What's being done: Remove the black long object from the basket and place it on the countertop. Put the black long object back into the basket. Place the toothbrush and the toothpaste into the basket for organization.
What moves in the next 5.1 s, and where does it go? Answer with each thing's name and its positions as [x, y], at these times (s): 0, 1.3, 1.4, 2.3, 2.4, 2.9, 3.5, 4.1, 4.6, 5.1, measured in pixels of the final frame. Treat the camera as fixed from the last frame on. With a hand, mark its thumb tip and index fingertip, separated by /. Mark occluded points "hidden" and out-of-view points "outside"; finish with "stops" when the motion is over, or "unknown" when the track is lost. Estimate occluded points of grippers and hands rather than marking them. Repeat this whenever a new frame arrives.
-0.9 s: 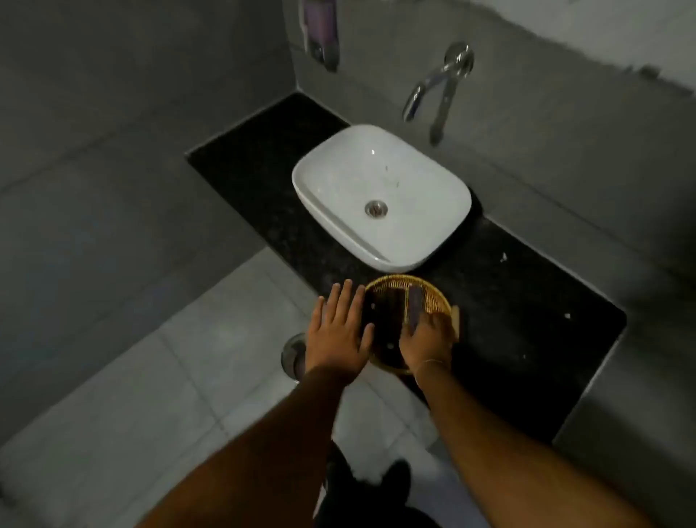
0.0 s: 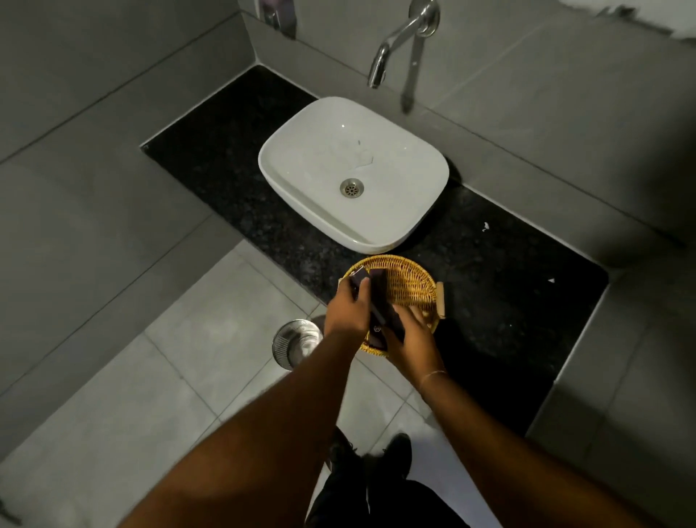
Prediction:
long dark cardboard box: [372, 304] [396, 274] [394, 279] [368, 303] [365, 306] [284, 370] [279, 344] [314, 345] stops
white toothbrush: hidden hidden hidden hidden hidden [400, 334] [398, 372] [385, 359] [410, 341] [393, 320]
small toothpaste tube: hidden hidden hidden hidden hidden [424, 335] [420, 373] [396, 351] [434, 319] [442, 318]
left hand: [367, 278]/[365, 281] [430, 289]/[436, 269] [428, 307]/[429, 281] [392, 336]/[380, 313] [386, 339]/[376, 318] [294, 361]/[283, 356] [270, 350]/[257, 335] [379, 334]/[385, 337] [390, 343]/[395, 343] [391, 322]/[388, 323]
right hand: [389, 329]/[384, 317] [439, 263]/[413, 274] [429, 281]/[408, 283] [416, 313]/[402, 321] [409, 321]/[402, 328] [437, 324]/[430, 340] [435, 360]/[430, 382] [409, 332]/[408, 356] [452, 302]/[439, 322] [434, 314]/[442, 308]

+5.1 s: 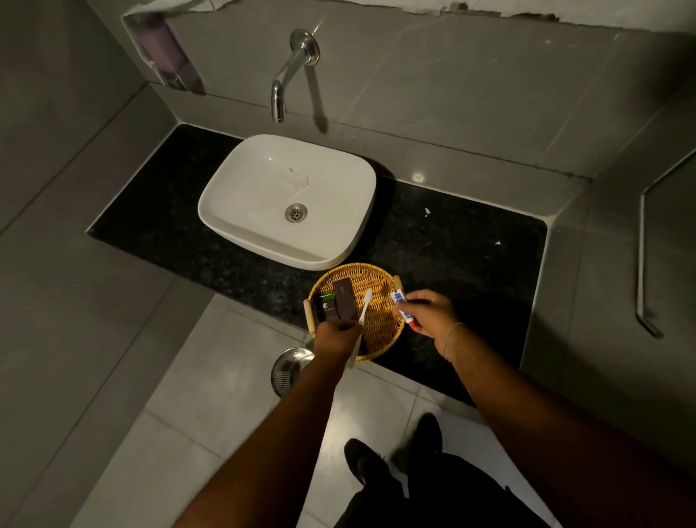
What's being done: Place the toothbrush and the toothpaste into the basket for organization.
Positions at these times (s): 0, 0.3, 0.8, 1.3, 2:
white toothbrush: [361, 323] [370, 322] [367, 311] stops
small toothpaste tube: [403, 308] [400, 321] [390, 309] [384, 313] [380, 301]
left hand: [359, 326]/[359, 327] [370, 323]/[363, 323] [369, 313]/[366, 314] [368, 310]/[367, 304] [361, 308]/[364, 300]
right hand: [394, 306]/[401, 298] [399, 311]/[402, 304] [400, 304]/[402, 295] [386, 319]/[384, 321] [384, 313]/[385, 315]

